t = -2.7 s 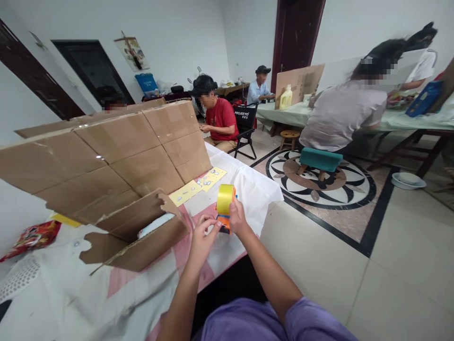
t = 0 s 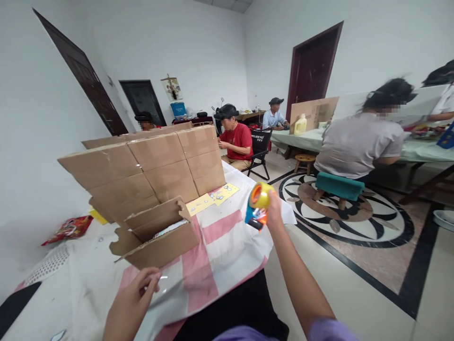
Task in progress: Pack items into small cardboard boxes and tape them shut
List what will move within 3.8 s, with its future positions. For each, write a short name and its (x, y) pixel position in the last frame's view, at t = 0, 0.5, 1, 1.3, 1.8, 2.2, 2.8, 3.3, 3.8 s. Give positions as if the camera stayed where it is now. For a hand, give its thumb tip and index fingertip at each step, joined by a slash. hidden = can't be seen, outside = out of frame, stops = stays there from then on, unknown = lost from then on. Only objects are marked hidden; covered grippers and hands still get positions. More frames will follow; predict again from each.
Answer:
orange and blue tape dispenser: (258, 206) (237, 208) stops
strip of clear tape: (162, 282) (152, 269) (161, 239) (157, 233) (158, 225) stops
left hand: (159, 278)/(157, 276) (163, 263)/(157, 251) (150, 254)/(140, 244) (129, 255)/(105, 239) (143, 236)/(139, 210) (156, 237)/(158, 227) (161, 242)/(158, 227) stops
right hand: (269, 190)/(263, 192) (233, 197)/(239, 193) (179, 237)/(179, 241) (178, 207)/(184, 210) (173, 204)/(180, 207) (164, 212)/(172, 214) (174, 218)/(182, 220) (176, 218)/(178, 197) (178, 235)/(173, 226)

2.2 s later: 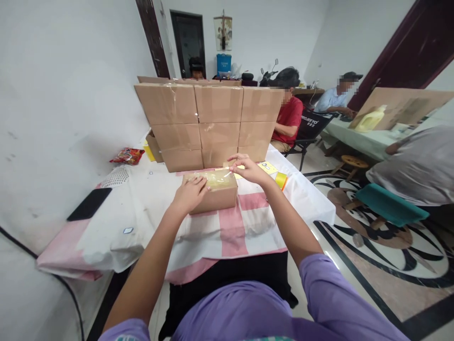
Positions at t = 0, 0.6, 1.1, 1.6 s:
right hand: (227, 170)/(230, 174) (223, 177)/(229, 181) (224, 178)/(230, 159) (228, 194)/(223, 184)

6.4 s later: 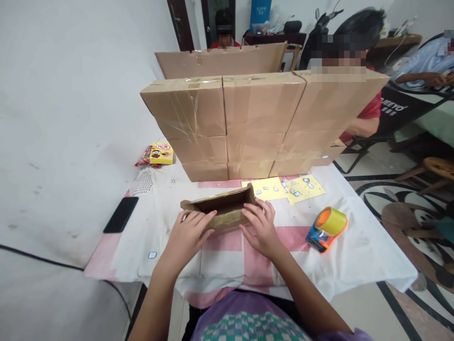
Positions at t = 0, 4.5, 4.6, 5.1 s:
small cardboard box: (221, 210) (232, 206) stops
left hand: (210, 228)/(216, 217) (212, 203)/(198, 189) (212, 199)/(199, 183) (211, 196)/(217, 182)
right hand: (245, 224)/(241, 214) (256, 224)/(261, 196) (255, 222)/(263, 193) (334, 237)/(338, 224)

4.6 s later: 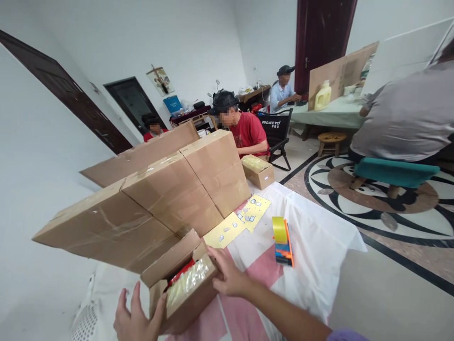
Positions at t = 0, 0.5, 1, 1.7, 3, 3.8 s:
orange and blue tape dispenser: (282, 241) (282, 241) (282, 241) (276, 262) (300, 264) (278, 240)
small cardboard box: (182, 282) (192, 280) (191, 279) (182, 292) stops
left hand: (159, 291)/(141, 281) (162, 286)/(164, 263) (191, 296)/(184, 277) (217, 293)/(218, 284) (194, 332)/(194, 320) (212, 329)/(212, 310)
right hand: (213, 283)/(208, 246) (272, 249)/(267, 235) (285, 228)/(284, 223) (274, 251)/(272, 256) (306, 254)/(296, 253) (210, 319)/(208, 318)

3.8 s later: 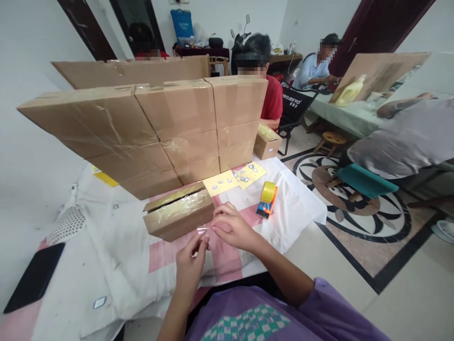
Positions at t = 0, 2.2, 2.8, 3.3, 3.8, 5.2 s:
small cardboard box: (179, 211) (188, 208) (187, 205) (186, 211) (210, 194) (222, 188)
strip of clear tape: (204, 229) (188, 198) (189, 196) (191, 199) hidden hidden
right hand: (210, 231)/(210, 230) (198, 193)/(198, 190) (201, 191)/(202, 182) (217, 226)/(215, 183) (229, 216)/(235, 177) (238, 210)/(246, 178)

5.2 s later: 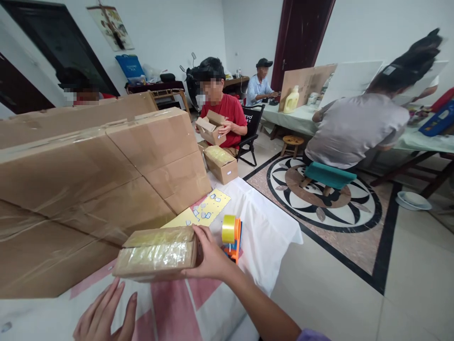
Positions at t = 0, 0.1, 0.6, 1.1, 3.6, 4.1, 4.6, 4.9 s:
small cardboard box: (157, 253) (157, 253) (160, 254) (184, 208) (220, 189) stops
yellow snack box: hidden hidden hidden hidden outside (113, 335) (113, 329) outside
left hand: (134, 295)/(121, 281) (133, 296)/(121, 282) (132, 299)/(121, 284) (123, 305)/(109, 291) outside unknown
right hand: (182, 281)/(192, 225) (182, 281)/(192, 225) (182, 282)/(192, 225) (210, 235)/(228, 199) outside/(92, 316) (114, 323)/(118, 315) (117, 324)/(123, 319) (100, 340)/(99, 321)

